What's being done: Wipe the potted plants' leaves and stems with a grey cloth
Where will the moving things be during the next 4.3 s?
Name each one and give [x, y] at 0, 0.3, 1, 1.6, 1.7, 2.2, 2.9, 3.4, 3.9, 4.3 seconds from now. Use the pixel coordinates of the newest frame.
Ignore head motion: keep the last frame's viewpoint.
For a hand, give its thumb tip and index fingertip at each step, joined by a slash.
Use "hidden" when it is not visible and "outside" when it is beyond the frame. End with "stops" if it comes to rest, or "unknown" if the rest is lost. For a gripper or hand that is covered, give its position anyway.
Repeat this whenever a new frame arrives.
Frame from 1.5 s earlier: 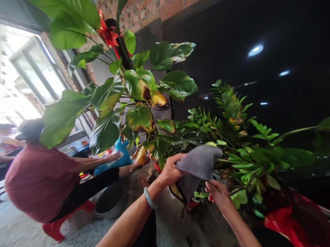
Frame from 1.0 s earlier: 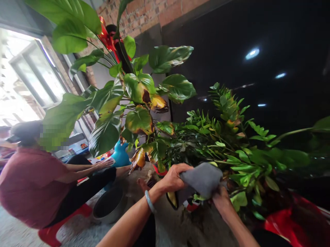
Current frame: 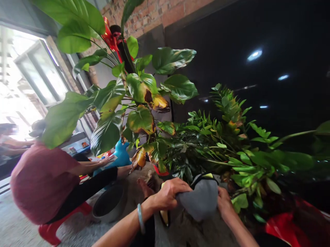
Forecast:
grey cloth with yellow-green underside: [200, 199] [170, 154] [172, 166] [174, 178] [181, 196] [184, 185] [188, 160] [187, 174] [189, 195] [190, 193]
left hand: [181, 195]/[193, 190] [168, 163]/[169, 154] [167, 173]/[170, 163] [168, 185]/[172, 175] [172, 200]/[178, 192] [176, 195]/[181, 183] [183, 167]/[183, 155] [183, 178]/[185, 166] [179, 202]/[183, 191] [185, 197]/[187, 183]
right hand: [206, 187]/[209, 194] [204, 186]/[208, 194] [203, 187]/[207, 195] [201, 187]/[201, 192] [202, 188]/[202, 191] [206, 187]/[204, 189] [205, 189]/[208, 196] [210, 191]/[212, 197] [205, 189]/[210, 196] [200, 189]/[203, 195]

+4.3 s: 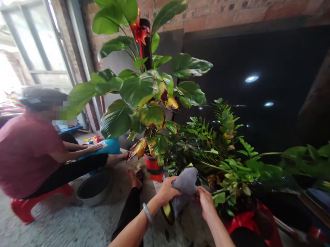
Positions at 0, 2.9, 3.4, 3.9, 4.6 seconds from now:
grey cloth with yellow-green underside: [185, 185] [195, 216] [204, 175] [183, 164] [169, 166]
left hand: [179, 188]/[182, 178] [195, 244]/[191, 233] [163, 175]/[165, 173] [162, 164]/[166, 161] [164, 169]/[168, 164]

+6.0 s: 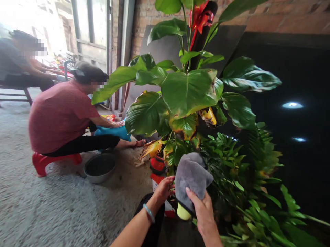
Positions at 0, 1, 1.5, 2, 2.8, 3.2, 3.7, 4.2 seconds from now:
grey cloth with yellow-green underside: [191, 183] [192, 180] [191, 178] [208, 192] [199, 224] [214, 215] [226, 230] [225, 201]
right hand: [187, 188]/[187, 187] [188, 187]/[188, 184] [189, 188]/[189, 184] [205, 203]/[205, 200] [201, 229]/[202, 225] [213, 216]/[211, 214] [228, 230]/[223, 228] [227, 207]/[222, 203]

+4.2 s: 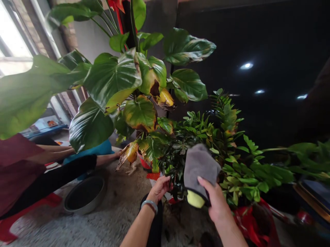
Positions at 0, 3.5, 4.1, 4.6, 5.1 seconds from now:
grey cloth with yellow-green underside: [200, 173] [175, 165] [181, 180] [191, 181] [196, 172]
left hand: [171, 177]/[168, 180] [159, 168]/[166, 173] [159, 170]/[164, 173] [162, 171]/[167, 174] [172, 177]/[171, 179]
right hand: [200, 179]/[199, 176] [175, 178]/[176, 175] [178, 186]/[181, 185] [189, 189]/[191, 189] [196, 183]/[197, 181]

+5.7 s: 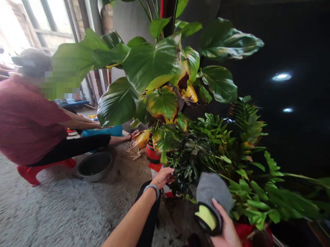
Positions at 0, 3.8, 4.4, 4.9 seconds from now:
grey cloth with yellow-green underside: [212, 199] [192, 180] [208, 171] [227, 192]
right hand: [210, 195]/[206, 198] [190, 187]/[191, 184] [204, 182]/[205, 179] [214, 212]/[223, 199]

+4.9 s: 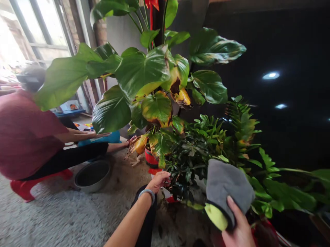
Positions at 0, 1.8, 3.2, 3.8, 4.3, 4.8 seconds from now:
grey cloth with yellow-green underside: [227, 192] [184, 192] [220, 189] [188, 229] [173, 208] [163, 194]
left hand: [172, 174]/[170, 176] [169, 172]/[166, 175] [170, 174]/[168, 175] outside/[181, 221] unknown
right hand: [215, 213]/[224, 199] [184, 192]/[184, 193] [211, 205]/[212, 199] [189, 240]/[188, 228] unknown

